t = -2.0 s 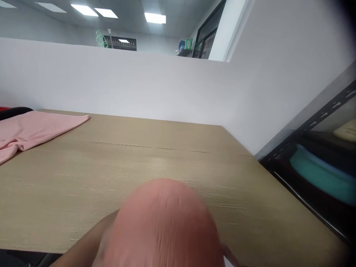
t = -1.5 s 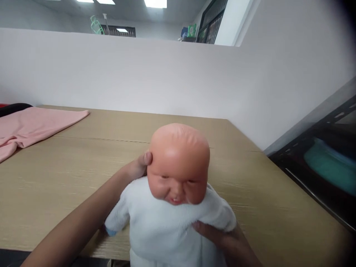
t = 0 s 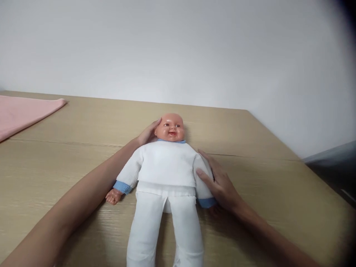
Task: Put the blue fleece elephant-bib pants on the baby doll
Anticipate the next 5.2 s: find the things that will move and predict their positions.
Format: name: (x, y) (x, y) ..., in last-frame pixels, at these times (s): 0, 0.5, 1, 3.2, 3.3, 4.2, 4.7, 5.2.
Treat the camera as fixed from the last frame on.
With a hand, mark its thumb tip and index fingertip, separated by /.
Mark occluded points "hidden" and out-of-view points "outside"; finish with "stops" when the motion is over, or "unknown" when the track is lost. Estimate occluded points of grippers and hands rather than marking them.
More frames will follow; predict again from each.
left hand: (162, 117)/(177, 127) (162, 118)/(175, 127) (162, 119)/(175, 127) outside outside unknown
right hand: (197, 168)/(197, 152) (211, 159)/(196, 152) (209, 160)/(195, 152) unknown

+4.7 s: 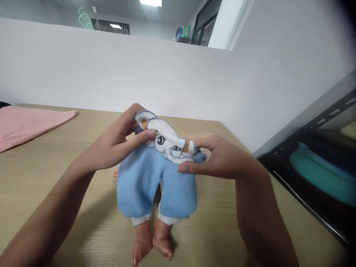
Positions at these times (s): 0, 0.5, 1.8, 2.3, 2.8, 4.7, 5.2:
blue fleece elephant-bib pants: (160, 169) (158, 174) (165, 188) (166, 172) (168, 158) (156, 230) (149, 242)
left hand: (156, 131)/(147, 128) (155, 152)/(158, 144) (150, 171)/(146, 173) unknown
right hand: (176, 173)/(180, 165) (174, 177)/(177, 169) (189, 223)/(151, 186) unknown

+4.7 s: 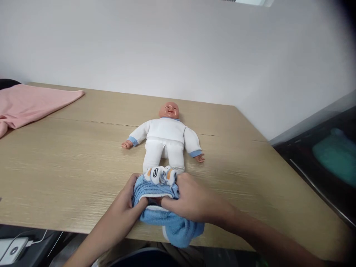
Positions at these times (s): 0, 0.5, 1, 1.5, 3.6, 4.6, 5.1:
blue fleece elephant-bib pants: (164, 204) (158, 213) (157, 210) (163, 196) (180, 189) (178, 174) (179, 167)
left hand: (148, 193)/(149, 180) (143, 208)/(144, 189) (141, 204)/(143, 190) (140, 188)/(144, 179) (184, 170)/(184, 171) (175, 164)/(177, 163) (184, 168)/(189, 168)

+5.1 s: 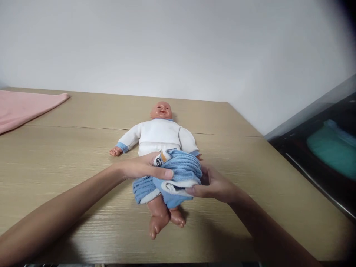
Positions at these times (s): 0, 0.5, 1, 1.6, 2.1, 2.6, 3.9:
blue fleece elephant-bib pants: (172, 174) (183, 192) (180, 203) (178, 209) (173, 209) (175, 202) (163, 183)
left hand: (177, 177)/(185, 173) (180, 211)/(178, 185) (173, 201)/(173, 189) (164, 211)/(171, 188) (166, 205)/(176, 181) (164, 212)/(182, 178) unknown
right hand: (186, 193)/(181, 178) (186, 195)/(182, 185) (181, 206)/(176, 194) (187, 215)/(183, 198) (179, 218)/(183, 193) (180, 207)/(195, 190) (178, 164)/(182, 165)

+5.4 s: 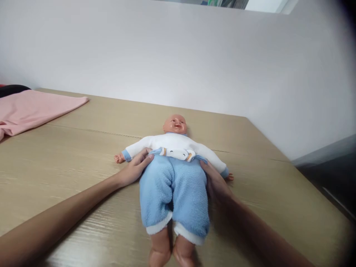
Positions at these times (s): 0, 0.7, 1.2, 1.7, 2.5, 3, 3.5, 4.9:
blue fleece elephant-bib pants: (174, 185) (172, 182) (172, 182) (172, 180) (169, 180) (168, 176) (167, 174) (171, 180)
left hand: (155, 155)/(155, 160) (166, 143)/(167, 146) (157, 155)/(158, 157) (155, 145)/(157, 147) (151, 142)/(150, 144) (151, 141)/(150, 143) (144, 149)/(145, 146) (160, 130)/(157, 132)

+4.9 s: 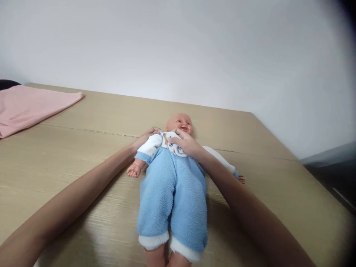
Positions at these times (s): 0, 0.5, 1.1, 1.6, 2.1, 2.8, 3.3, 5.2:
left hand: (161, 130)/(158, 131) (165, 135)/(161, 134) (167, 140)/(160, 139) (161, 144)/(162, 140) (159, 144)/(149, 142) (207, 155)/(205, 149) (215, 158)/(216, 156) (188, 142)/(193, 139)
right hand: (167, 139)/(171, 138) (171, 139)/(178, 138) (171, 135)/(179, 138) (181, 139)/(188, 145) (202, 151)/(202, 150) (235, 172)/(240, 160) (207, 158)/(213, 150) (199, 139)/(197, 140)

